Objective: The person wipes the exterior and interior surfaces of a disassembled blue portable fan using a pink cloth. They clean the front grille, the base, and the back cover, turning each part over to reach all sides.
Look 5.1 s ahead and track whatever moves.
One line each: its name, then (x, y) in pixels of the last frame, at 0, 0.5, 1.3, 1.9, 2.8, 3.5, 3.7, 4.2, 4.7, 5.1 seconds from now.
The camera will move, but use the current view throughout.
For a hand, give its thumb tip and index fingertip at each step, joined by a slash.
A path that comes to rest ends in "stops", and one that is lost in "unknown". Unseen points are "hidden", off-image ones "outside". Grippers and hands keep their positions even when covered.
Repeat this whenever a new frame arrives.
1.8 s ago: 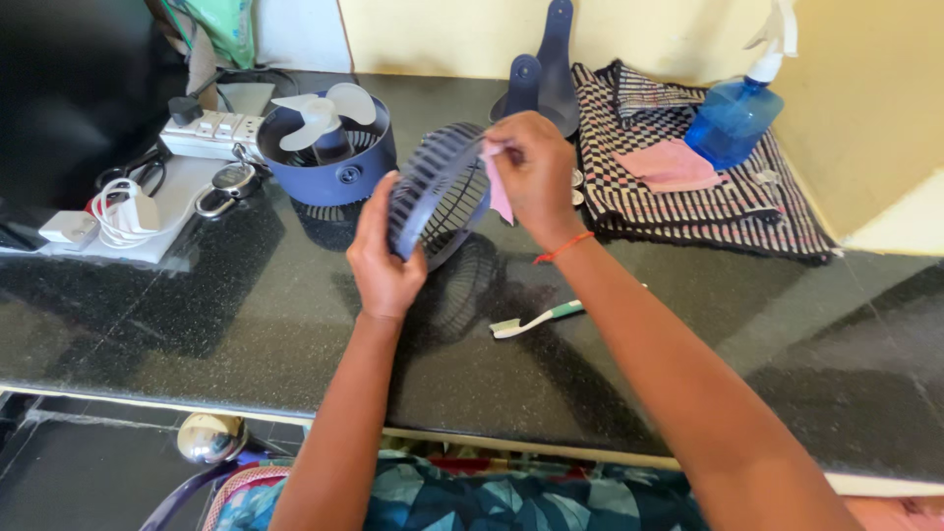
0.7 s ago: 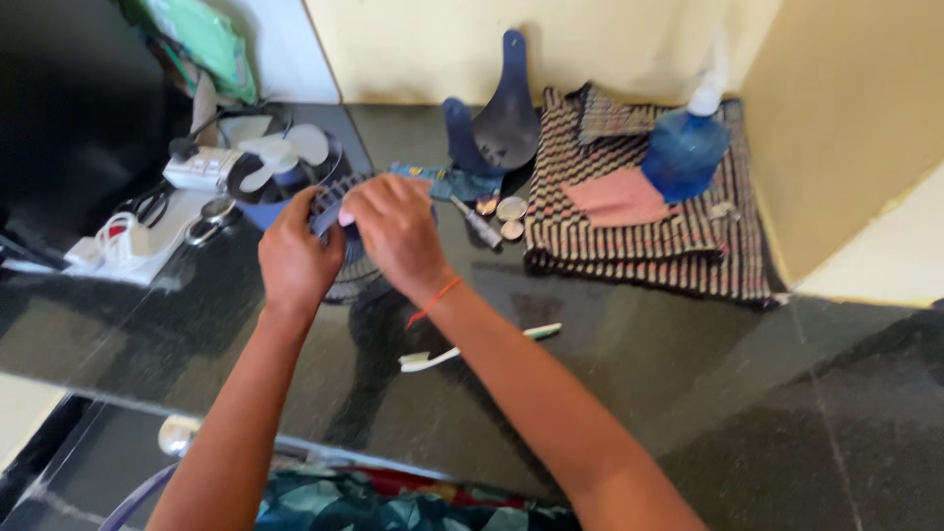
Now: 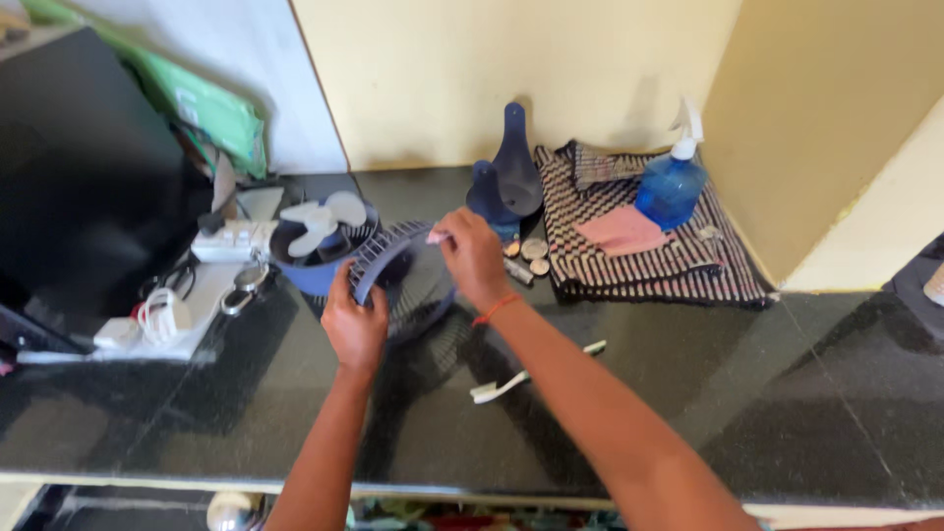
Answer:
round blue fan grille: (401, 280) (385, 237) (398, 221) (394, 228) (398, 219) (388, 225) (381, 229) (382, 238) (391, 225) (398, 229)
small pink cloth: (437, 237) (412, 171) (439, 208) (391, 183) (435, 195) (410, 181) (397, 164) (391, 169) (404, 186) (436, 223)
left hand: (371, 285)/(349, 259) (368, 212)/(350, 183) (351, 217)/(337, 187) (381, 196)/(368, 161) (370, 203)/(359, 163) (364, 208)/(354, 169) (362, 211)/(347, 169) (351, 206)/(346, 175) (336, 210)/(333, 182) (336, 214)/(334, 188)
right hand: (437, 239)/(435, 235) (381, 212)/(376, 209) (452, 179)/(456, 178) (409, 183)/(402, 178) (441, 183)/(442, 172) (411, 185)/(412, 177) (382, 196)/(375, 193) (373, 201)/(363, 194) (414, 181)/(412, 174) (449, 193)/(451, 187)

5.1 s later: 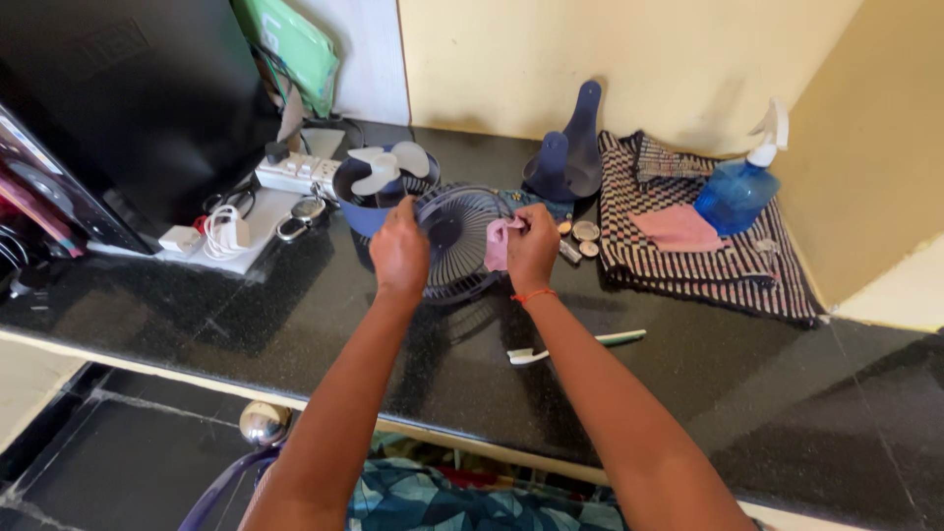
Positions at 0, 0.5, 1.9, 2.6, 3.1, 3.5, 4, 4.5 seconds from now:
round blue fan grille: (460, 243) (450, 244) (443, 237) (464, 246) (469, 259) (462, 269) (461, 273) (459, 277)
small pink cloth: (499, 242) (485, 222) (488, 264) (486, 204) (508, 238) (503, 255) (433, 285) (466, 245)
left hand: (407, 222)/(409, 199) (403, 227)/(403, 204) (390, 214)/(389, 208) (417, 229)/(413, 212) (422, 244)/(419, 233) (410, 267)/(401, 247) (408, 265)/(405, 252) (409, 258)/(407, 253)
right hand: (514, 217)/(517, 211) (495, 200)/(494, 196) (506, 244)/(510, 241) (495, 191)/(494, 186) (519, 219)/(523, 213) (511, 240)/(525, 235) (435, 307)/(433, 305) (458, 278)/(455, 271)

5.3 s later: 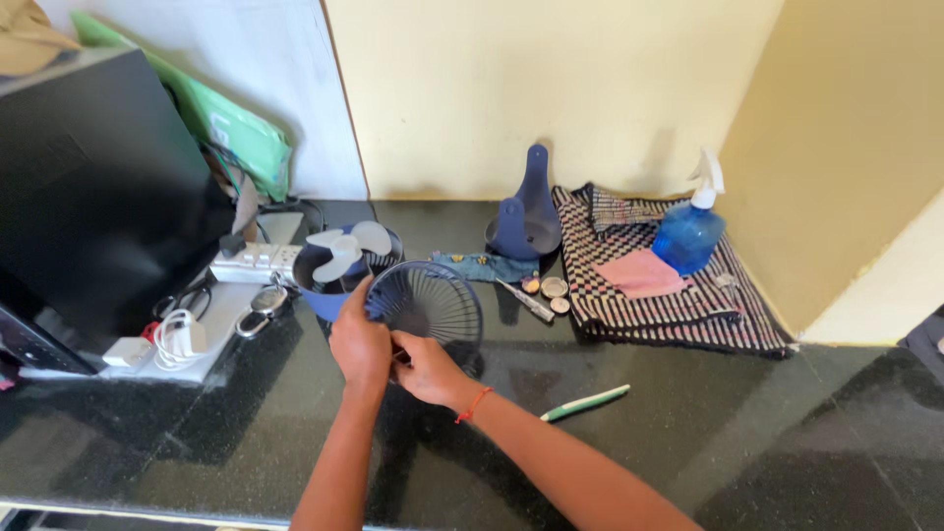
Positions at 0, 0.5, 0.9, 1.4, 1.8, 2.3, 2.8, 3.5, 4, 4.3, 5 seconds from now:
round blue fan grille: (425, 313) (436, 305) (439, 303) (450, 298) (435, 330) (446, 300) (428, 306) (435, 339) (430, 336) (430, 340) (437, 345)
small pink cloth: hidden hidden (438, 331) (441, 327) (441, 246) (483, 265) (465, 280) (414, 331) (394, 363) hidden hidden
left hand: (367, 323)/(367, 281) (391, 311)/(396, 259) (396, 300)/(404, 254) (412, 292)/(423, 249) (412, 293)/(412, 254) (398, 323)/(393, 280) (393, 334)/(391, 282) (379, 343)/(373, 326) (375, 345)/(371, 331) (373, 342)/(370, 325) (377, 343)/(378, 329)
right hand: (389, 367)/(382, 357) (407, 361)/(406, 344) (435, 344)/(431, 339) (436, 350)/(438, 349) (438, 282)/(437, 266) (490, 266)/(498, 260) (464, 282)/(470, 270) (410, 360)/(406, 349) (412, 387)/(410, 383) (458, 368)/(462, 358) (457, 355)/(461, 350)

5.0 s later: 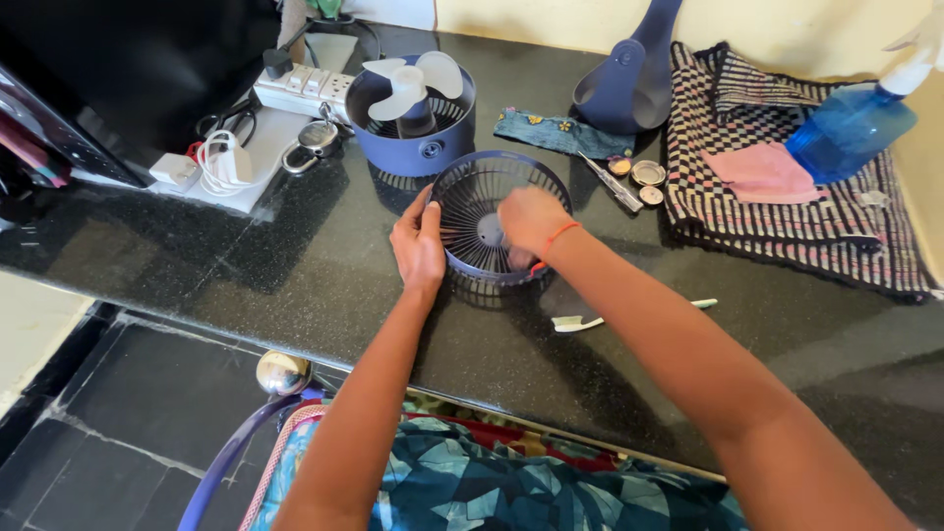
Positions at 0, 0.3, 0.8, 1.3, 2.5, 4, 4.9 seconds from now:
round blue fan grille: (497, 217) (494, 207) (496, 226) (415, 186) (400, 215) (565, 213) (572, 145)
small pink cloth: hidden hidden (548, 127) (453, 210) (446, 165) (564, 275) (682, 197)
left hand: (432, 204)/(433, 188) (429, 197)/(428, 185) (419, 177)/(423, 232) (357, 203)/(393, 212) (381, 176)/(404, 215) (512, 225)/(504, 214) (495, 199)/(476, 160)
right hand: (514, 231)/(519, 226) (457, 290)/(463, 266) (552, 99)/(542, 118) (463, 221)/(432, 191) (449, 157)/(436, 145) (568, 282)/(554, 263) (701, 164)/(687, 161)

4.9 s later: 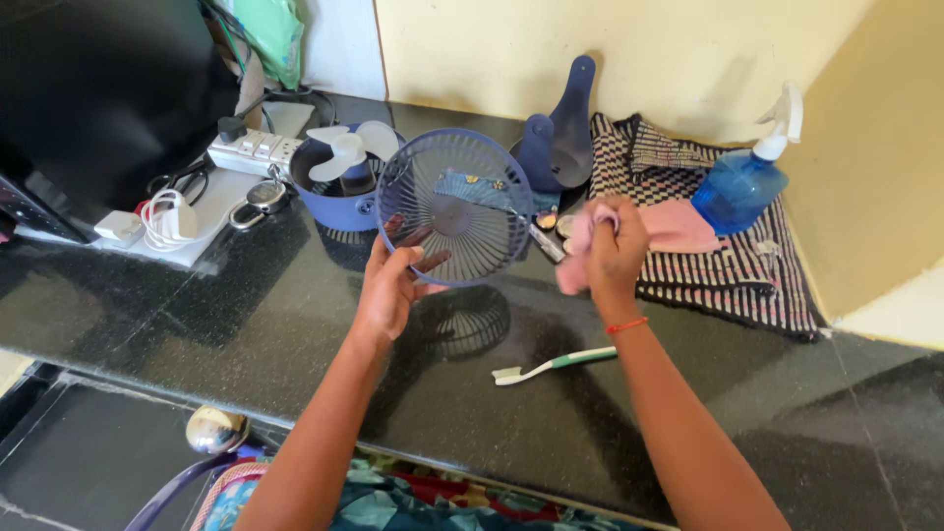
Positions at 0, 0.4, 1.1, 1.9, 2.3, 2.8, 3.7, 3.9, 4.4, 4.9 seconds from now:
round blue fan grille: (453, 207) (468, 155) (509, 194) (483, 147) (478, 125) (474, 134) stops
small pink cloth: (580, 248) (556, 289) (588, 214) (516, 263) (524, 256) (531, 255) (562, 259) (572, 269) (518, 249) (467, 259)
blue two-armed fan base: (556, 148) (556, 148) (556, 148) (556, 148) (556, 148) (556, 148) (508, 194) (478, 239) (462, 256) (454, 256)
left hand: (414, 252)/(402, 216) (435, 201)/(420, 169) (469, 229)/(459, 194) (468, 207)/(447, 143) (484, 164)/(495, 106) (501, 146)/(499, 116) (468, 216)/(454, 184) (409, 232)/(405, 221) (373, 246)/(373, 245) (350, 253)/(352, 253)
right hand: (592, 220)/(581, 217) (558, 263)/(553, 254) (579, 234)/(588, 202) (525, 264)/(513, 254) (529, 271)/(512, 259) (533, 273)/(520, 265) (570, 255)/(566, 256) (582, 264)/(575, 265) (537, 237)/(520, 224) (410, 272)/(391, 255)

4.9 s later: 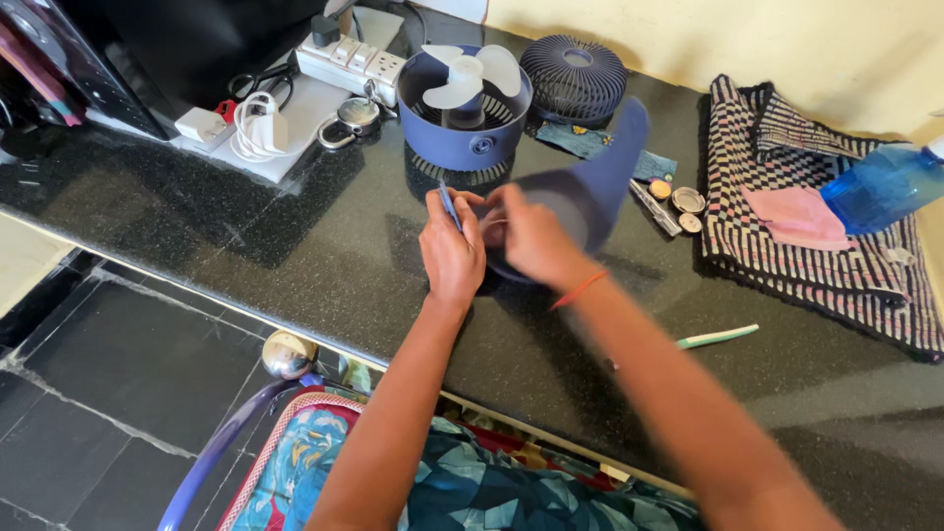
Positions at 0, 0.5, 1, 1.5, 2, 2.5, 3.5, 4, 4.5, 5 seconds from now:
small pink cloth: (600, 225) (538, 225) (526, 253) (547, 214) (539, 205) (527, 215) (518, 216) (462, 197) (439, 188) (527, 180)
blue two-armed fan base: (558, 217) (564, 225) (541, 208) (535, 205) (545, 199) (550, 204) (568, 215) (557, 219) (577, 240) (626, 212)
left hand: (462, 198)/(462, 198) (464, 201)/(466, 199) (465, 211)/(466, 195) (462, 208)/(461, 201) (455, 202)/(456, 197) (449, 199)/(451, 198) (456, 199)/(463, 199) (443, 191)/(461, 185) (453, 198)/(465, 169) (478, 203)/(510, 190)
right hand: (509, 227)/(492, 205) (506, 246)/(482, 210) (538, 260)/(520, 254) (560, 231)/(547, 209) (515, 228)/(503, 216) (517, 237)/(509, 224) (526, 260)/(500, 238) (479, 249)/(463, 205) (472, 250)/(439, 187) (538, 206)/(531, 183)

